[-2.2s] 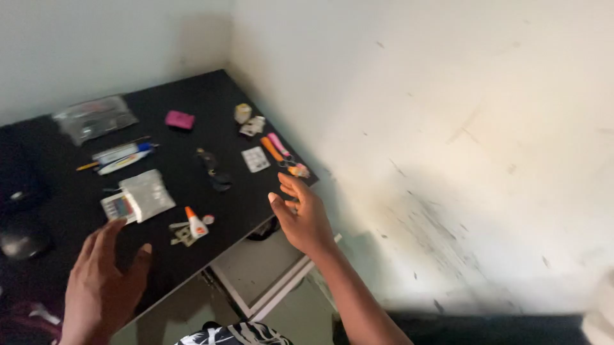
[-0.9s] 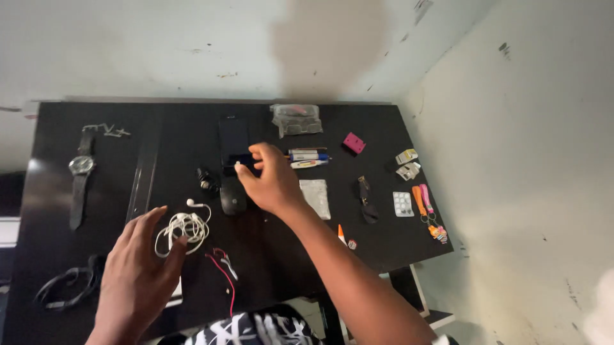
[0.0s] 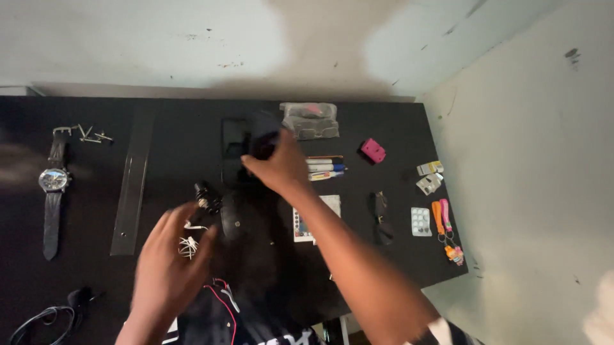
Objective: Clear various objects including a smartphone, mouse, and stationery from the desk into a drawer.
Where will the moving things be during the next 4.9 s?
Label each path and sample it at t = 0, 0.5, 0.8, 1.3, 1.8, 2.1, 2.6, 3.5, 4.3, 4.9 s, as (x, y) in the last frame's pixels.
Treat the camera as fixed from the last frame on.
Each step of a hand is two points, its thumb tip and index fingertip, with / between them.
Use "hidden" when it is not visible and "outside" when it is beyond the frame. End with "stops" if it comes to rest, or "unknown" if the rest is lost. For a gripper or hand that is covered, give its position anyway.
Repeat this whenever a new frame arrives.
black smartphone with round home button: (264, 146) (308, 174) (271, 157) (257, 152) (239, 139) stops
black smartphone with blue camera lenses: (233, 151) (241, 146) (197, 137) (151, 205) (128, 209) (132, 284) outside outside outside outside
left hand: (212, 231)/(202, 206) (263, 158)/(212, 130) (218, 136)/(195, 124) (94, 182)/(171, 170) (95, 188)/(165, 185) (62, 251)/(155, 232) outside outside outside/(208, 258) outside/(312, 289)
right hand: (244, 157)/(272, 137) (293, 192)/(325, 157) (254, 173)/(288, 140) (232, 163)/(259, 139) (67, 337)/(107, 226) outside/(223, 316) outside outside outside outside

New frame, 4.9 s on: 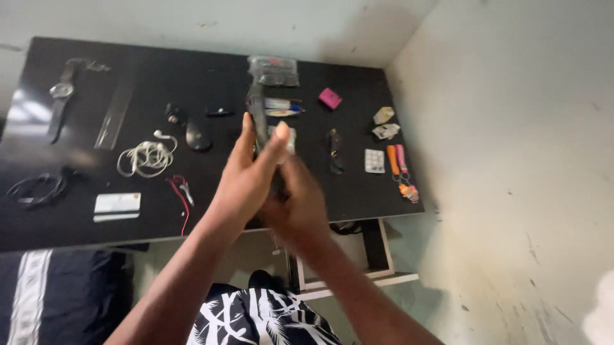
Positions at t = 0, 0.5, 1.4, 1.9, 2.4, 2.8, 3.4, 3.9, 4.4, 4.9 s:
black smartphone with blue camera lenses: (262, 139) (249, 172) (113, 216) (256, 260) (384, 271) (375, 274) (319, 227) (306, 226) (310, 229) (310, 229)
left hand: (287, 126)/(248, 113) (246, 146)/(261, 134) (148, 179)/(168, 179) (262, 202)/(256, 186) (341, 221)/(336, 212) (295, 238)/(271, 209) (293, 244)/(272, 206) (297, 247)/(276, 207) (294, 248)/(276, 207) (284, 251)/(270, 209)
right hand: (254, 186)/(261, 154) (268, 187)/(263, 193) (194, 233)/(206, 229) (282, 268)/(275, 266) (389, 282)/(381, 278) (377, 279)/(370, 279) (320, 227)/(317, 230) (312, 225)/(312, 226) (324, 235)/(316, 234) (336, 232)/(331, 223)

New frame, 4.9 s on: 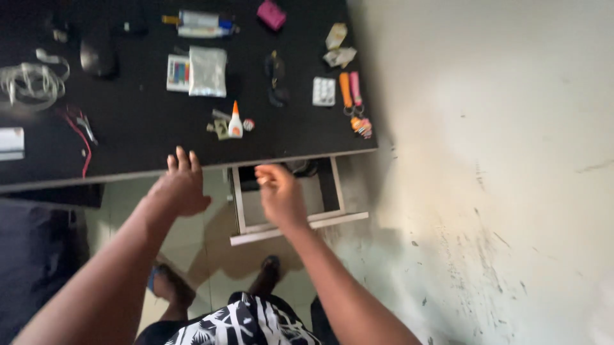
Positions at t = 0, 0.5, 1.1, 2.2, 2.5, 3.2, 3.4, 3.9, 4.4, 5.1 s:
black smartphone with round home button: (129, 16) (129, 16) (129, 16) (147, 19) (121, 4) (33, 112) (82, 79) (116, 135) (131, 140) (70, 109)
left hand: (212, 205)/(191, 156) (117, 196)/(111, 154) (68, 212)/(52, 166) (127, 225)/(119, 210) (104, 202)/(96, 182) outside outside outside/(44, 61) outside/(50, 108) outside
right hand: (263, 180)/(257, 169) (150, 175)/(150, 152) (132, 170)/(145, 150) (98, 14)/outside outside outside outside (126, 69)/(179, 33) (94, 122)/(150, 86) outside

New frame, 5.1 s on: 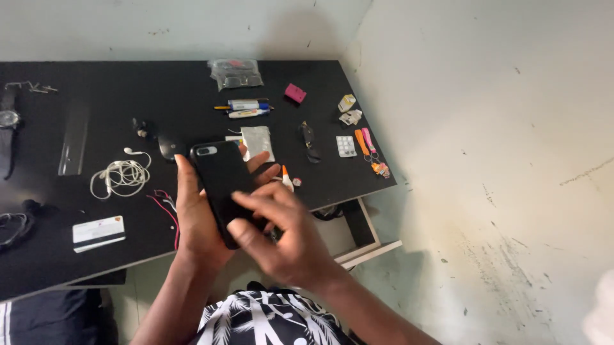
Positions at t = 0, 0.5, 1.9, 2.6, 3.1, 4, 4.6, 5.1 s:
black smartphone with round home button: (228, 190) (182, 139) (201, 165) (304, 228) (370, 250) (332, 251) (295, 225) (292, 226)
left hand: (177, 161)/(246, 148) (145, 137)/(215, 132) (194, 128)/(187, 113) (258, 202)/(314, 181) (360, 283)/(352, 263) (331, 307)/(317, 281) (330, 295)/(317, 272) (333, 293)/(321, 270)
right hand: (236, 227)/(231, 197) (141, 239)/(165, 154) (189, 185)/(199, 189) (332, 249)/(328, 251) (385, 270)/(378, 271) (338, 258)/(339, 266) (303, 229)/(302, 225) (301, 230)/(299, 227)

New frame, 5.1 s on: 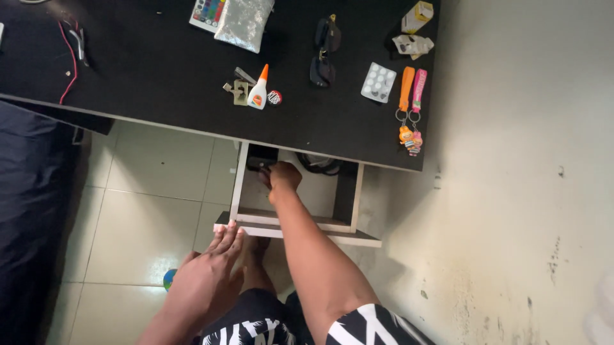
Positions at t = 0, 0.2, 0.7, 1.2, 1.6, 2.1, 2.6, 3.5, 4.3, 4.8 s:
left hand: (238, 270)/(243, 232) (232, 274)/(241, 234) (238, 278)/(242, 233) (242, 275)/(241, 231) (229, 275)/(234, 233) (218, 318)/(225, 268) outside/(212, 291) (257, 310)/(256, 259) (16, 305)/outside outside
right hand: (273, 169)/(272, 164) (271, 176)/(273, 172) (271, 173)/(272, 167) (277, 173)/(277, 166) (265, 246)/(277, 232) (256, 308)/(276, 265) outside/(312, 307) (350, 290)/(358, 266) (191, 255)/(223, 210) outside

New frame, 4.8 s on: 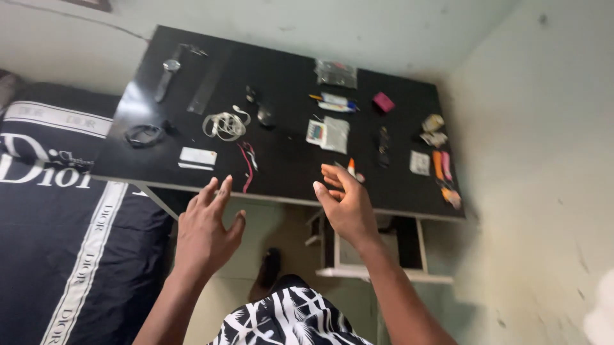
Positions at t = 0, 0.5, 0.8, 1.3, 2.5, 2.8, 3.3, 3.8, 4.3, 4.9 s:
coiled black cable: (144, 135) (144, 135) (144, 135) (159, 128) (268, 128) (286, 138) (282, 115) (263, 110) (259, 134) (340, 227)
left hand: (241, 216)/(229, 179) (213, 164)/(206, 147) (205, 147)/(201, 129) (153, 119)/(153, 113) (258, 108)/(263, 117) (277, 122)/(278, 125) (271, 95)/(273, 95) (238, 80)/(244, 85) (237, 104)/(240, 109) (332, 220)/(335, 219)
right hand: (314, 184)/(321, 165) (279, 135)/(283, 121) (277, 122)/(283, 112) (245, 121)/(252, 113) (280, 99)/(282, 81) (305, 98)/(307, 89) (283, 107)/(299, 97) (255, 101)/(274, 85) (251, 118)/(264, 103) (381, 238)/(380, 215)

